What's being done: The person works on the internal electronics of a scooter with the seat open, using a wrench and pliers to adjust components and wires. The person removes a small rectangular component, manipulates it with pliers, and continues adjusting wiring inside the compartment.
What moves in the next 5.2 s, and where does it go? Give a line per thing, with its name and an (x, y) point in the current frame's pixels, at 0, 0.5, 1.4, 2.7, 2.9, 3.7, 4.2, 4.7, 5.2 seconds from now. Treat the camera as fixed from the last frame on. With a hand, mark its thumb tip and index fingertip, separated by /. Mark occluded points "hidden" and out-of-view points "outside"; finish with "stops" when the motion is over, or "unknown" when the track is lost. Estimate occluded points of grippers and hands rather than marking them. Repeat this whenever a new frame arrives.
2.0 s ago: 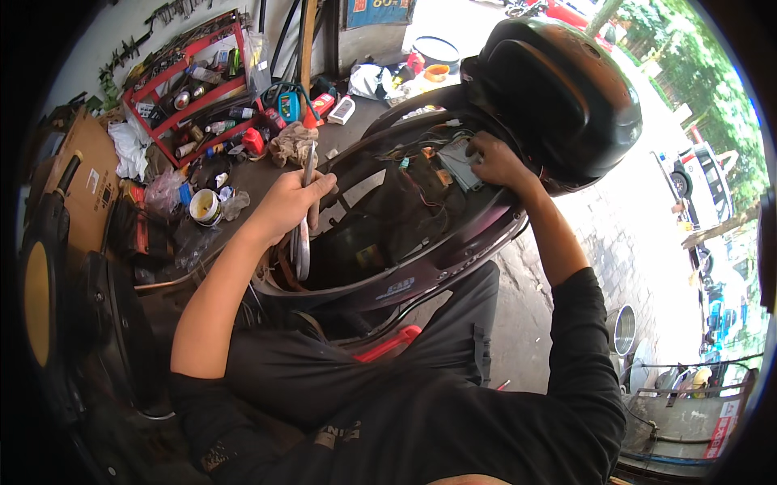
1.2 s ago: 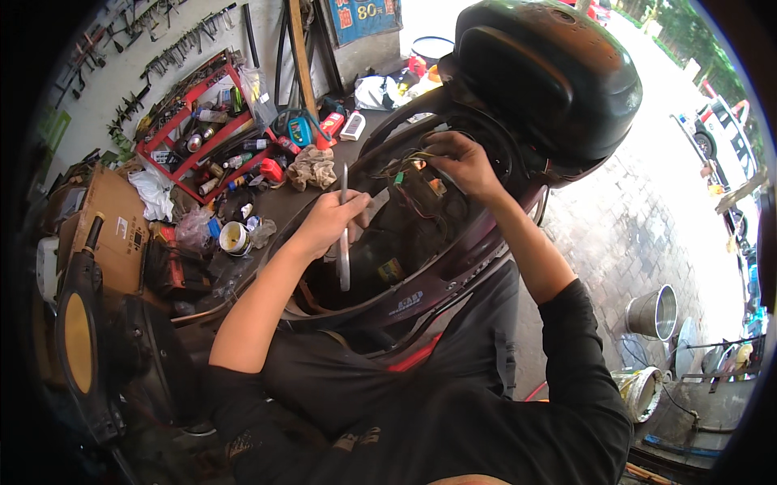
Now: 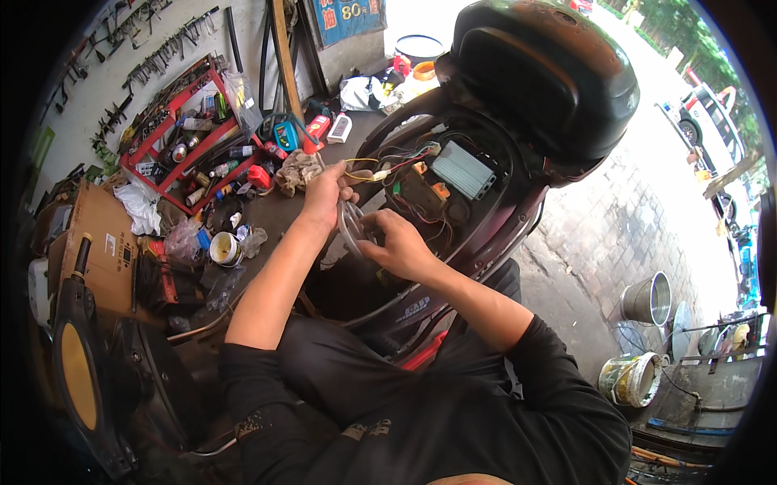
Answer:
large metal scissors: (351, 224) (354, 215) (483, 164) (464, 152) (460, 155) (443, 168) (370, 225) (387, 224) (389, 213)
yellow wire with white connector: (368, 172) (374, 170) (385, 127) (394, 117) (360, 134) (316, 147) (303, 180) (301, 152) (302, 150)
left hand: (342, 160)/(352, 164) (347, 157)/(357, 161) (385, 126)/(370, 103) (394, 111)/(396, 107) (369, 125)/(374, 123) (298, 150)/(301, 151) (298, 184)/(297, 186) (295, 153)/(296, 161) (297, 146)/(300, 154)
right hand: (362, 245)/(364, 222) (352, 234)/(354, 227) (498, 182)/(510, 166) (485, 162)/(486, 158) (468, 176)/(473, 170) (459, 191)/(472, 179) (369, 213)/(374, 249) (385, 211)/(386, 246) (395, 188)/(382, 224)

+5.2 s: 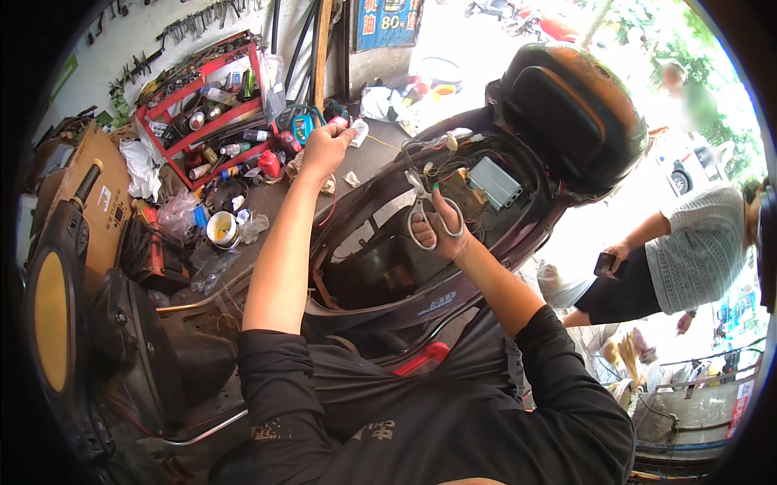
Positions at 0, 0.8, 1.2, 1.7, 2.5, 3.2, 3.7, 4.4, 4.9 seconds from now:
large metal scissors: (429, 209) (414, 197) (409, 226) (407, 221) (391, 229) (412, 217) (413, 219) (411, 224) (401, 227)
yellow wire with white connector: (358, 133) (356, 135) (327, 103) (272, 120) (215, 323) (255, 334) (259, 325) (261, 324) (244, 335)
left hand: (356, 129)/(353, 137) (350, 134)/(349, 139) (313, 96)/(316, 108) (252, 94)/(266, 94) (206, 301)/(205, 301) (260, 334)/(253, 344) (273, 317)/(255, 328) (279, 330)/(272, 332) (256, 339)/(260, 342)
right hand: (438, 187)/(420, 218) (421, 177)/(410, 206) (423, 205)/(398, 237) (396, 231)/(398, 245) (390, 244)/(410, 228) (406, 234)/(424, 223) (408, 237)/(424, 225) (407, 243)/(422, 228) (400, 241)/(414, 227)

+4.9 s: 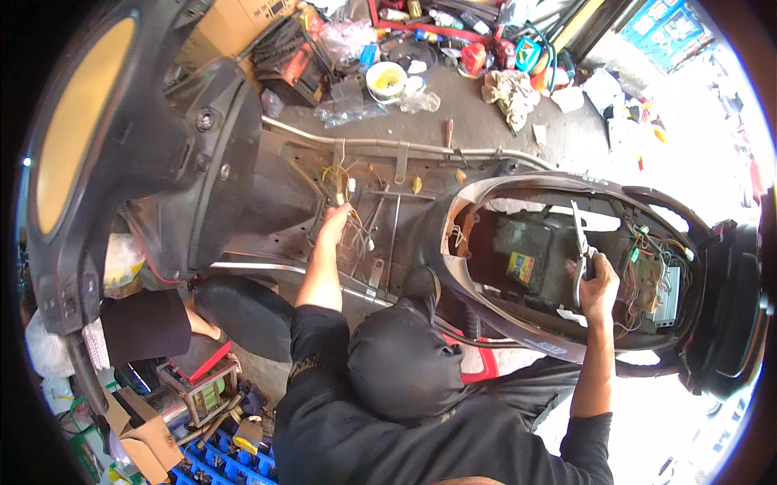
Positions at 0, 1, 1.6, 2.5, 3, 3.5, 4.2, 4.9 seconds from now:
large metal scissors: (582, 251) (556, 247) (551, 245) (689, 321) (688, 325) (687, 326) stops
yellow wire with white connector: (340, 194) (345, 190) (356, 188) hidden hidden hidden hidden hidden
left hand: (349, 205)/(351, 211) (328, 158)/(331, 151) (335, 190)/(328, 182) (647, 269)/(675, 245) (663, 194)/(656, 185) (624, 224)/(623, 214) (611, 313)/(626, 295) (608, 310)/(619, 301)
right hand: (570, 263)/(590, 263) (558, 264)/(574, 258) (551, 271)/(567, 261) (678, 322)/(686, 329) (678, 325)/(682, 335) (675, 327)/(681, 337) stops

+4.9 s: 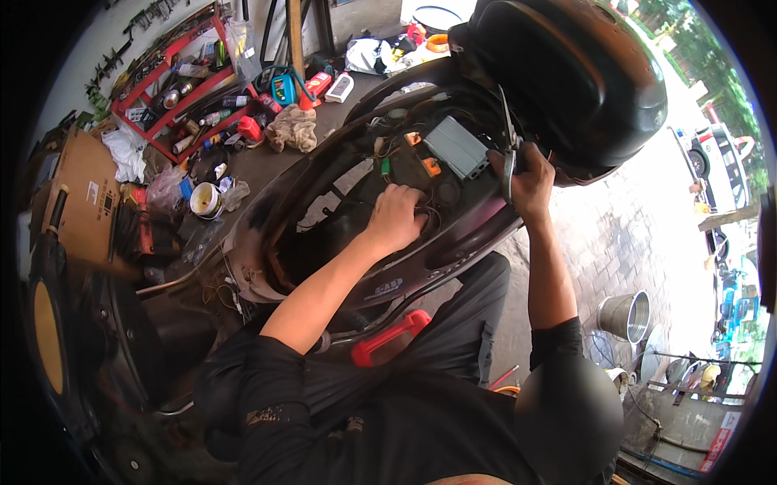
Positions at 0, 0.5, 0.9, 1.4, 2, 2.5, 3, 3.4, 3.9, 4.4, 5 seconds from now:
large metal scissors: (510, 145) (502, 145) (503, 137) (282, 189) (222, 324) (226, 320) (226, 320) hidden hidden hidden hidden
metal T-handle socket wrench: hidden hidden hidden hidden (222, 323) (222, 323) (226, 331) (174, 344) (271, 102) (404, 114) (449, 98)
left hand: (419, 215)/(421, 199) (420, 215)/(435, 199) (413, 226)/(426, 197) (274, 198)/(296, 165) (226, 309)/(222, 308) (263, 344)/(258, 344) (255, 348)/(250, 351) (179, 328)/(174, 351) (256, 108)/(244, 105) (428, 83)/(414, 71) (443, 101)/(448, 69)
right hand: (490, 156)/(515, 160) (487, 157)/(512, 157) (488, 150)/(510, 149) (267, 211)/(285, 185) (323, 229)/(325, 220) (331, 218)/(335, 216) (317, 218)/(319, 216) (308, 220)/(311, 217) (438, 108)/(434, 76) (451, 83)/(451, 73) (483, 109)/(489, 96)

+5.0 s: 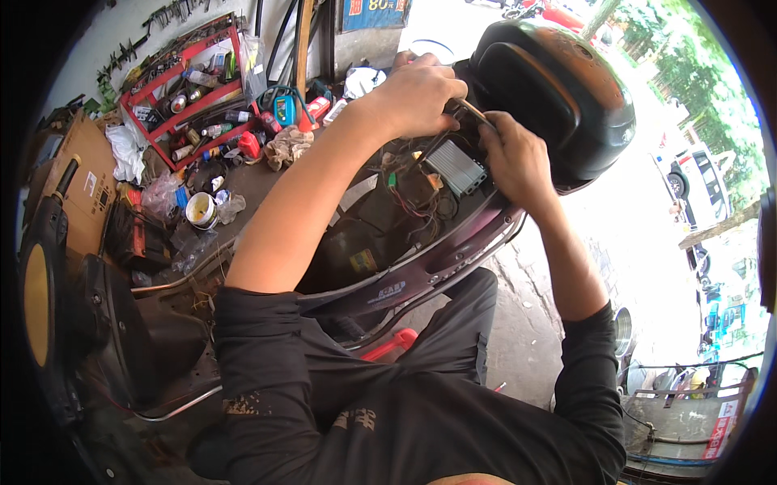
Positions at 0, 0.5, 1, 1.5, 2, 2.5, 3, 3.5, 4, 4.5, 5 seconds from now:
metal T-handle socket wrench: (452, 121) (480, 156) (481, 111) (488, 143) (459, 76) (422, 97) (423, 102) (439, 110) (418, 94) (445, 102) (420, 85)
left hand: (450, 123)/(455, 97) (456, 173)/(440, 155) (469, 123)/(452, 119) (475, 119)/(484, 116) (434, 92)/(439, 70) (414, 69)/(400, 72) (426, 68)/(410, 69) (465, 177)/(448, 137) (422, 113)/(422, 104) (437, 127)/(434, 123) (414, 117)/(416, 112)
right hand: (482, 129)/(486, 120) (492, 167)/(492, 154) (482, 115)/(490, 103) (478, 182)/(507, 149) (465, 89)/(476, 76) (448, 43)/(463, 39) (459, 55)/(444, 52) (420, 75)/(415, 75) (419, 76)/(414, 66) (429, 83)/(425, 82) (434, 60)/(419, 57)

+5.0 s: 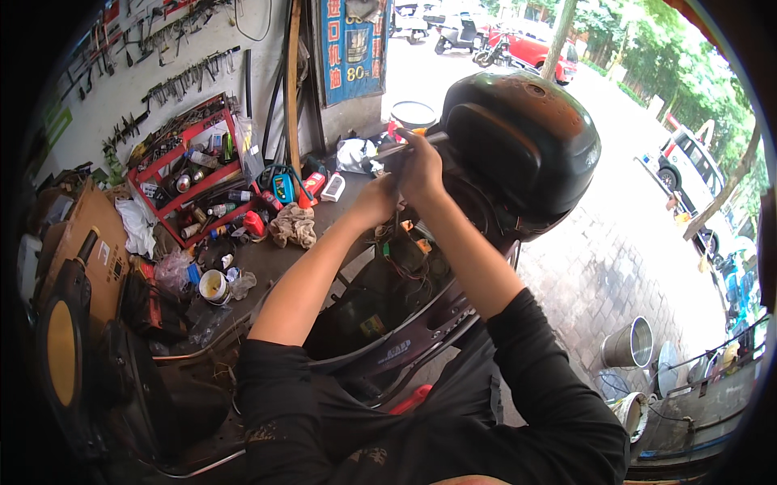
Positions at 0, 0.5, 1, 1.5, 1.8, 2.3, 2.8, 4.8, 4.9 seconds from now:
metal T-handle socket wrench: (402, 158) (380, 154) (379, 176) (383, 169) (387, 182) (392, 189) (397, 169) stops
right hand: (408, 135)/(395, 133) (383, 169)/(367, 155) (411, 207)/(413, 195) (382, 220)/(384, 206) (386, 232)/(386, 219) (389, 227)/(389, 213) (387, 228)/(389, 212) (385, 216)/(393, 209) (385, 217)/(392, 208)

